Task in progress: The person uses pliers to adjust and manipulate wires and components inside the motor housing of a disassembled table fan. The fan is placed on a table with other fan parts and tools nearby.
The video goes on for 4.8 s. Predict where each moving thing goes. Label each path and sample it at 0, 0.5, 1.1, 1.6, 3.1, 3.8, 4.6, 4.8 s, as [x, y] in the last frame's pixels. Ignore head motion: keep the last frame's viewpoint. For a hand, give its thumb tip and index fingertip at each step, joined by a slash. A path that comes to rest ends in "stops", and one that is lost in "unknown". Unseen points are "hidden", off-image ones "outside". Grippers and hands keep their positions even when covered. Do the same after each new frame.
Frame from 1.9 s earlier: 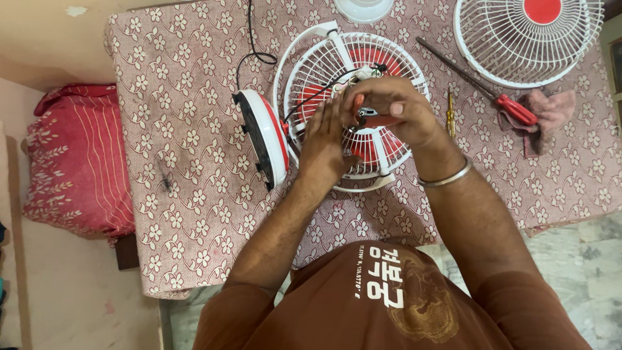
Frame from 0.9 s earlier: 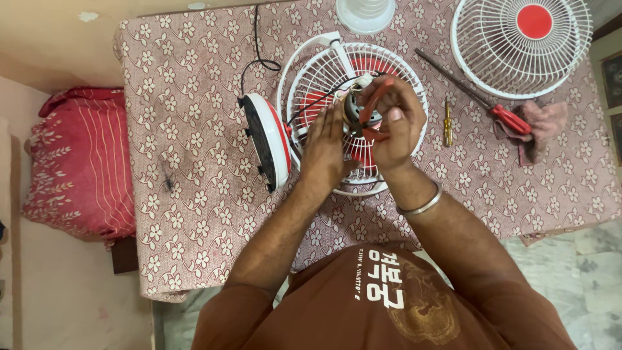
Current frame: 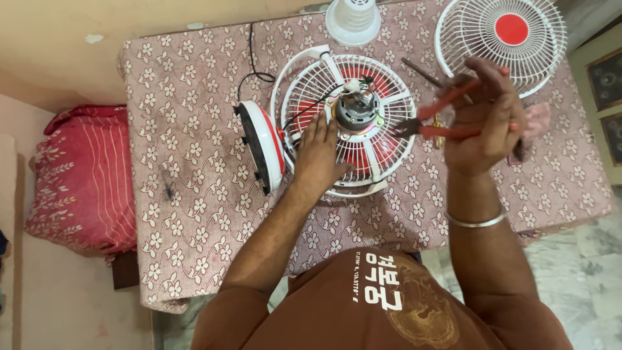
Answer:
red-handled pliers: [442, 119] [451, 126] [432, 129] [436, 139] [434, 133] [437, 133] [436, 132] [416, 136]
white and red table fan body: [349, 120] [350, 117] [344, 110] [331, 120] [323, 110] [309, 129] [307, 138] [306, 138]
left hand: [353, 169]/[332, 117] [353, 202]/[334, 200] [329, 176]/[323, 168] [267, 148]/[269, 140] [288, 156]/[290, 152] [244, 159]/[256, 157] [240, 161]/[247, 173] [241, 161]/[248, 171]
right hand: [504, 99]/[475, 75] [431, 116]/[422, 110] [406, 90]/[407, 96] [414, 103]/[410, 102] [439, 118]/[429, 105] [445, 115]/[438, 100] [457, 108]/[464, 78] [433, 109]/[430, 82]

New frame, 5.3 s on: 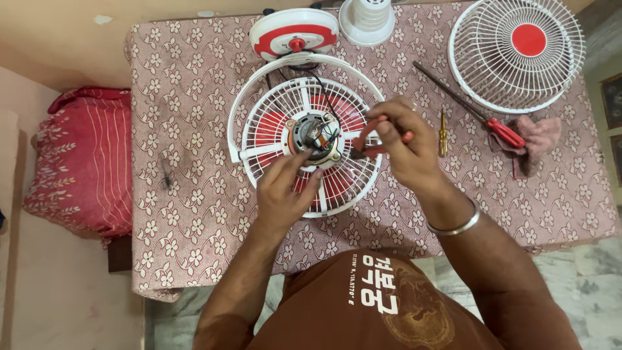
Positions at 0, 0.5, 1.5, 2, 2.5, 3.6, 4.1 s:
red-handled pliers: [372, 141] [348, 142] [349, 145] [346, 149] [346, 154] [409, 114] [410, 115]
left hand: [319, 170]/[310, 154] [347, 157]/[338, 130] [317, 152]/[312, 136] [337, 186]/[286, 141] [334, 178]/[282, 141] [337, 162]/[299, 119] [325, 174]/[325, 119]
right hand: [381, 122]/[368, 118] [359, 132]/[348, 122] [359, 126]/[338, 113] [354, 136]/[342, 104] [355, 139]/[350, 116] [492, 79]/[443, 75] [489, 87]/[440, 73]

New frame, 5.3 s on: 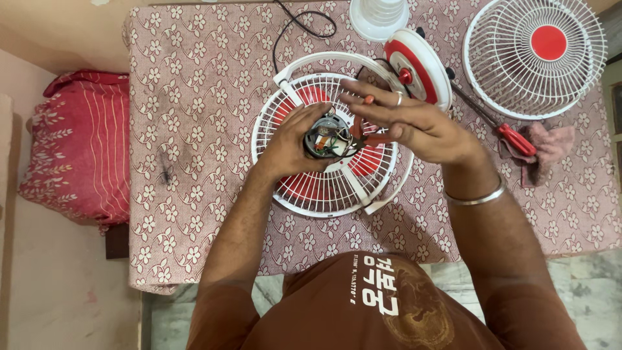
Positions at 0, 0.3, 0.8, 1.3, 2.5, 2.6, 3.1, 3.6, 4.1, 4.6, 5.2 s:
red-handled pliers: [367, 130] [365, 132] [376, 134] [381, 133] [387, 130] [389, 128] [377, 131] [379, 126] [367, 130] [378, 127] [366, 116]
white and red table fan body: [325, 143] [325, 144] [327, 144] [328, 144] [328, 142] [329, 143] [330, 143] [332, 151] stops
left hand: [332, 167]/[331, 103] [332, 166]/[332, 104] [334, 165]/[332, 103] [335, 165]/[333, 102] [336, 162]/[333, 101] [336, 162]/[334, 101] [337, 164]/[330, 93] [386, 155]/[377, 57] [379, 150]/[355, 55] [369, 146]/[384, 105] [390, 127]/[367, 94]
right hand: [396, 131]/[352, 108] [384, 134]/[347, 128] [392, 139]/[358, 110] [389, 116]/[380, 101] [409, 110]/[420, 83] [409, 105]/[428, 72] [387, 131]/[383, 90] [355, 149]/[389, 80] [363, 94]/[382, 74] [365, 140]/[380, 86] [354, 111]/[393, 108]

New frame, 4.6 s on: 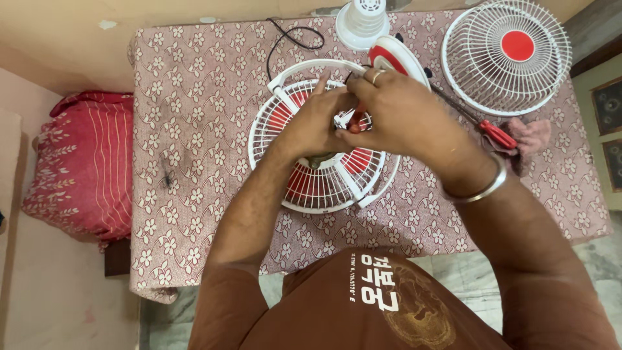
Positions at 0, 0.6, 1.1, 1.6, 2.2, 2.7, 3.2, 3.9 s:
red-handled pliers: [357, 121] [346, 112] [370, 127] [360, 113] [359, 111] [358, 116] [358, 112] [364, 96]
left hand: [353, 144]/[363, 106] [370, 125]/[346, 95] [388, 140]/[385, 104] [364, 129]/[364, 104] [351, 113]/[356, 92] [353, 116]/[355, 93] [358, 111]/[356, 98] [357, 104]/[362, 88]
right hand: [346, 133]/[355, 85] [334, 108]/[368, 104] [350, 115]/[366, 61] [355, 112]/[355, 92] [360, 115]/[360, 85] [359, 126]/[362, 89] [356, 127]/[359, 93] [346, 115]/[347, 88]

